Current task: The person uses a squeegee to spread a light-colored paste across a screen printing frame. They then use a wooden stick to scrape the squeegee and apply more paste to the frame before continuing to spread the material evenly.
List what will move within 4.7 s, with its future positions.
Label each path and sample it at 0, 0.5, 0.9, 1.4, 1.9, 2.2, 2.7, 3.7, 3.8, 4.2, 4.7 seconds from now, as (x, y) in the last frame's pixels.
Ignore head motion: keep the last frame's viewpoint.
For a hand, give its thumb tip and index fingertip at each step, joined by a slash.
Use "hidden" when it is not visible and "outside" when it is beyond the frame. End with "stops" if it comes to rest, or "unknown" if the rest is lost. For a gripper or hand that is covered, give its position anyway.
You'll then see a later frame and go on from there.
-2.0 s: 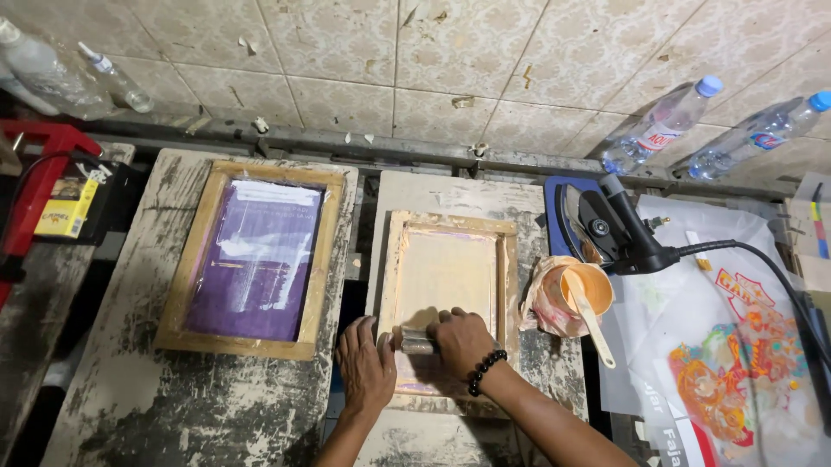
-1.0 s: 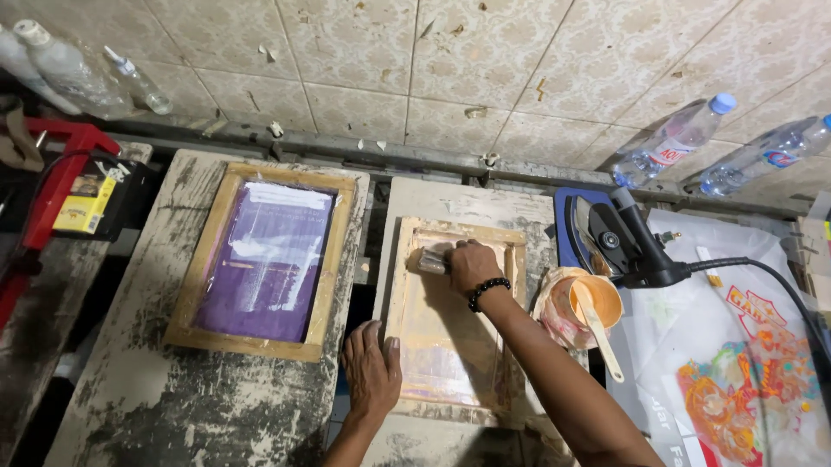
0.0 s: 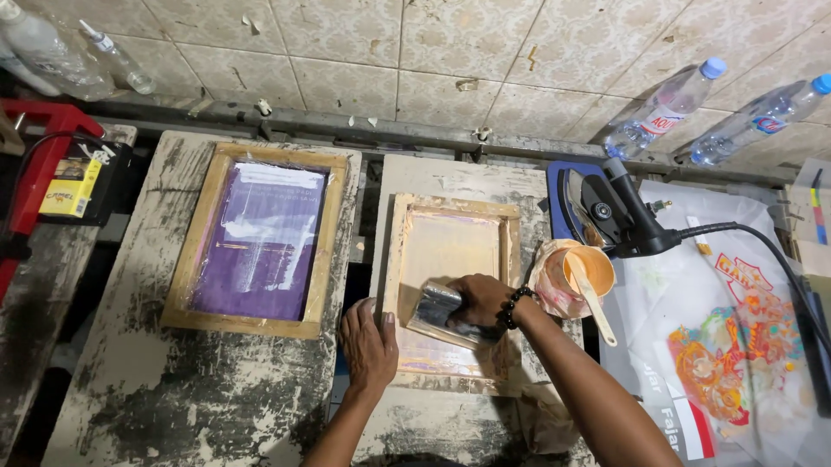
black-handled squeegee: (448, 313) (441, 316) (446, 265) (449, 222) (442, 267) (444, 287) (433, 293) (434, 257) (435, 256) (435, 257) (439, 264)
flat wooden stick: (592, 298) (592, 298) (592, 298) (592, 298) (592, 298) (592, 298) (581, 293) (540, 339) (540, 335) (538, 332) (532, 331)
left hand: (386, 314)/(376, 300) (387, 313)/(375, 299) (387, 310)/(377, 297) (392, 314)/(379, 298) (444, 281)/(440, 275) (429, 292)/(438, 287) (400, 273)/(403, 278) (419, 225)/(389, 221) (420, 225)/(390, 220) (423, 225)/(394, 217) (428, 231)/(399, 219)
right hand: (454, 323)/(443, 306) (444, 324)/(437, 305) (452, 273)/(444, 252) (457, 225)/(456, 218) (449, 271)/(447, 256) (441, 296)/(441, 269) (575, 308)/(604, 296) (580, 361)/(560, 344) (579, 358)/(560, 341) (577, 353)/(558, 341) (572, 350)/(555, 338)

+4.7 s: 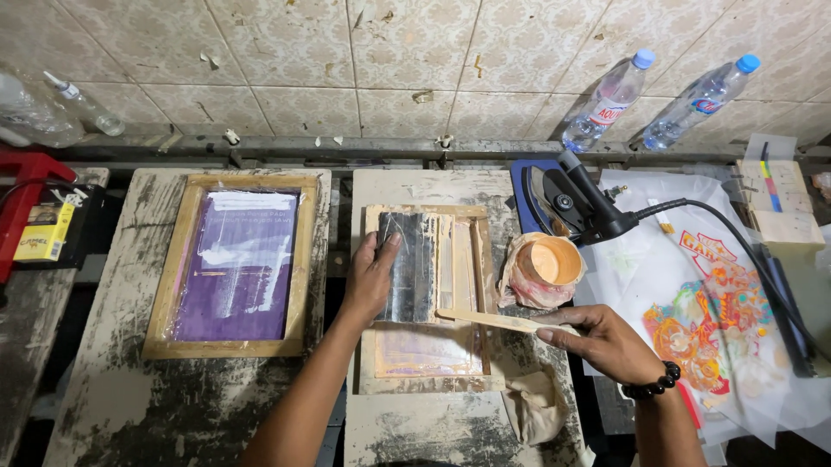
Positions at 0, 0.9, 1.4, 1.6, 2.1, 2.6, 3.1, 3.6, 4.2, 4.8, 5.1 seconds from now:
black-handled squeegee: (412, 267) (409, 301) (399, 319) (393, 312) (378, 304) (376, 300) (382, 296) (396, 290) (404, 306) (400, 319) (382, 311)
flat wooden stick: (509, 323) (507, 280) (493, 266) (478, 267) (432, 297) (437, 297) (482, 304) (465, 342) (471, 317) (467, 284) (463, 289)
left hand: (396, 236)/(371, 229) (392, 267)/(391, 260) (382, 287)/(374, 278) (375, 282)/(357, 277) (358, 279)/(338, 276) (358, 275)/(335, 272) (359, 274)/(356, 274) (381, 267)/(398, 269) (389, 280)/(397, 279) (378, 296)/(385, 294) (359, 293)/(361, 284)
right hand: (543, 335)/(528, 325) (533, 294)/(524, 281) (513, 275)/(509, 266) (492, 288)/(496, 279) (451, 317)/(443, 301) (458, 341)/(452, 314) (515, 349)/(507, 327) (515, 366)/(493, 345) (515, 340)/(496, 317) (495, 308)/(489, 295) (482, 339)/(484, 310)

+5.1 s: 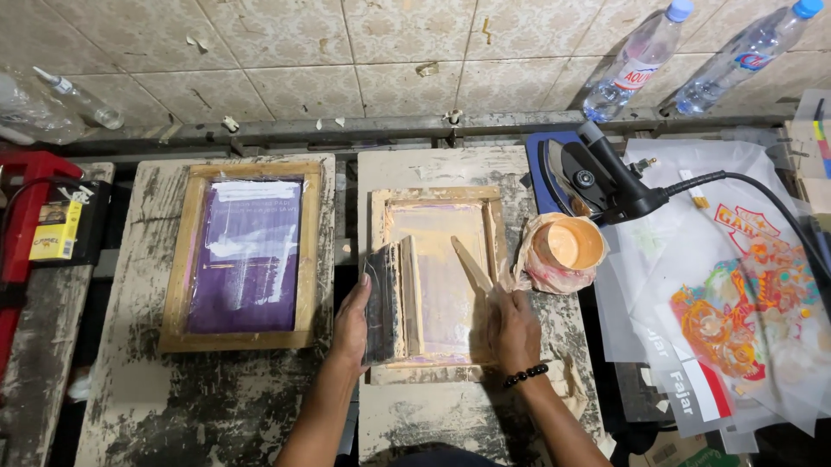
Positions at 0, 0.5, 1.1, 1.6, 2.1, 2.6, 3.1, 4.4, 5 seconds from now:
black-handled squeegee: (390, 301) (390, 295) (402, 277) (423, 295) (417, 295) (419, 294) (417, 293) (383, 286) (387, 289)
flat wooden stick: (475, 272) (453, 281) (509, 292) (530, 264) (518, 263) (521, 289) (524, 330) (459, 265) (481, 312)
left hand: (365, 284)/(367, 273) (363, 275)/(364, 266) (396, 284)/(386, 263) (434, 320)/(410, 311) (425, 329)/(406, 313) (418, 309)/(405, 310) (396, 313)/(405, 303) (372, 303)/(367, 301) (380, 301)/(371, 299)
right hand: (495, 325)/(496, 295) (477, 329)/(467, 300) (541, 338)/(532, 317) (566, 286)/(555, 269) (548, 286)/(537, 270) (552, 307)/(538, 292) (569, 352)/(550, 334) (470, 322)/(469, 289) (512, 358)/(503, 341)

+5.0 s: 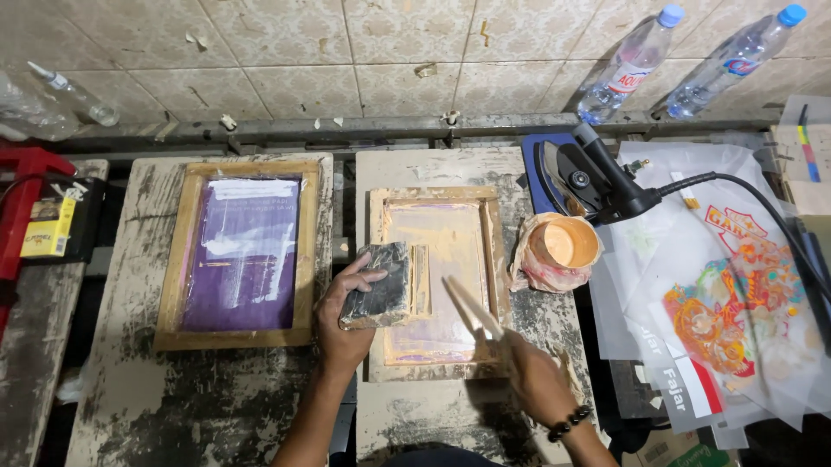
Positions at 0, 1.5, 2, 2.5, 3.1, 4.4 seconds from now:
black-handled squeegee: (384, 284) (399, 296) (399, 296) (396, 286) (367, 275) (368, 275)
flat wooden stick: (476, 309) (500, 292) (499, 324) (495, 360) (445, 299) (493, 319)
left hand: (377, 296)/(369, 294) (373, 315)/(389, 300) (374, 313)/(385, 302) (383, 302)/(382, 293) (362, 288)/(351, 283) (354, 278)/(346, 284)
right hand: (508, 354)/(499, 338) (541, 314)/(532, 303) (543, 346)/(526, 336) (539, 373)/(519, 364) (474, 315)/(471, 325) (540, 346)/(520, 338)

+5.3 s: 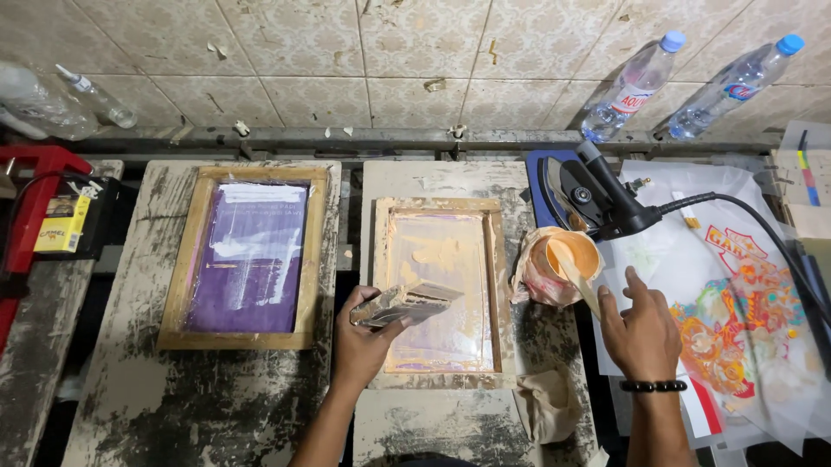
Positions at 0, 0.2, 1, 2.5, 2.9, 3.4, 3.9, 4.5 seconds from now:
black-handled squeegee: (405, 306) (414, 303) (480, 242) (436, 255) (438, 273) (432, 291) (431, 287) (440, 286)
left hand: (410, 318)/(382, 299) (413, 314)/(381, 297) (416, 297)/(403, 295) (396, 312)/(380, 296) (397, 310)/(381, 296) (389, 311)/(380, 295) stops
right hand: (600, 291)/(622, 272) (499, 336)/(508, 315) (466, 273)/(482, 266) (447, 260)/(442, 249) (453, 262)/(448, 268) (450, 277)/(446, 282) (443, 288)/(438, 282) (456, 275)/(450, 275)

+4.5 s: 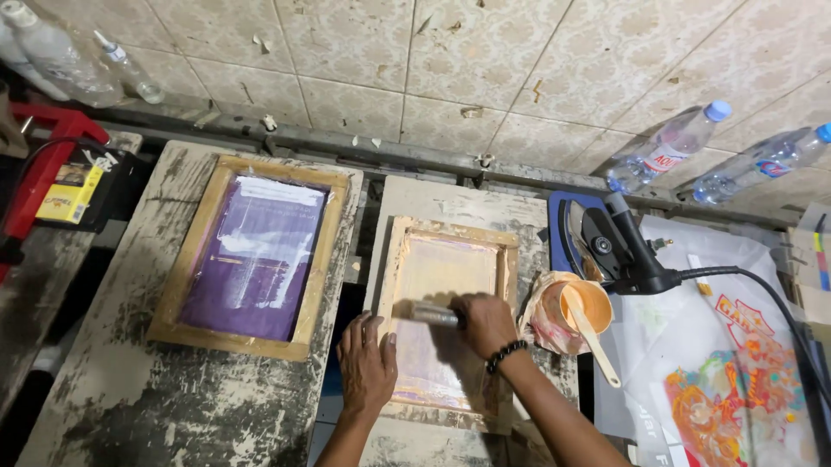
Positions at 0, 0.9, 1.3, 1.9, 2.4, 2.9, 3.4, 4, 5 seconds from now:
black-handled squeegee: (443, 315) (442, 255) (434, 333) (440, 317) (438, 305) (435, 289) (440, 256) (438, 312) (434, 343)
right hand: (461, 306)/(455, 305) (466, 260)/(456, 263) (453, 322)/(448, 325) (461, 307)/(449, 305) (456, 297)/(452, 299) (445, 297)/(441, 284) (458, 255)/(448, 251) (455, 305)/(452, 306) (451, 334)/(444, 332)

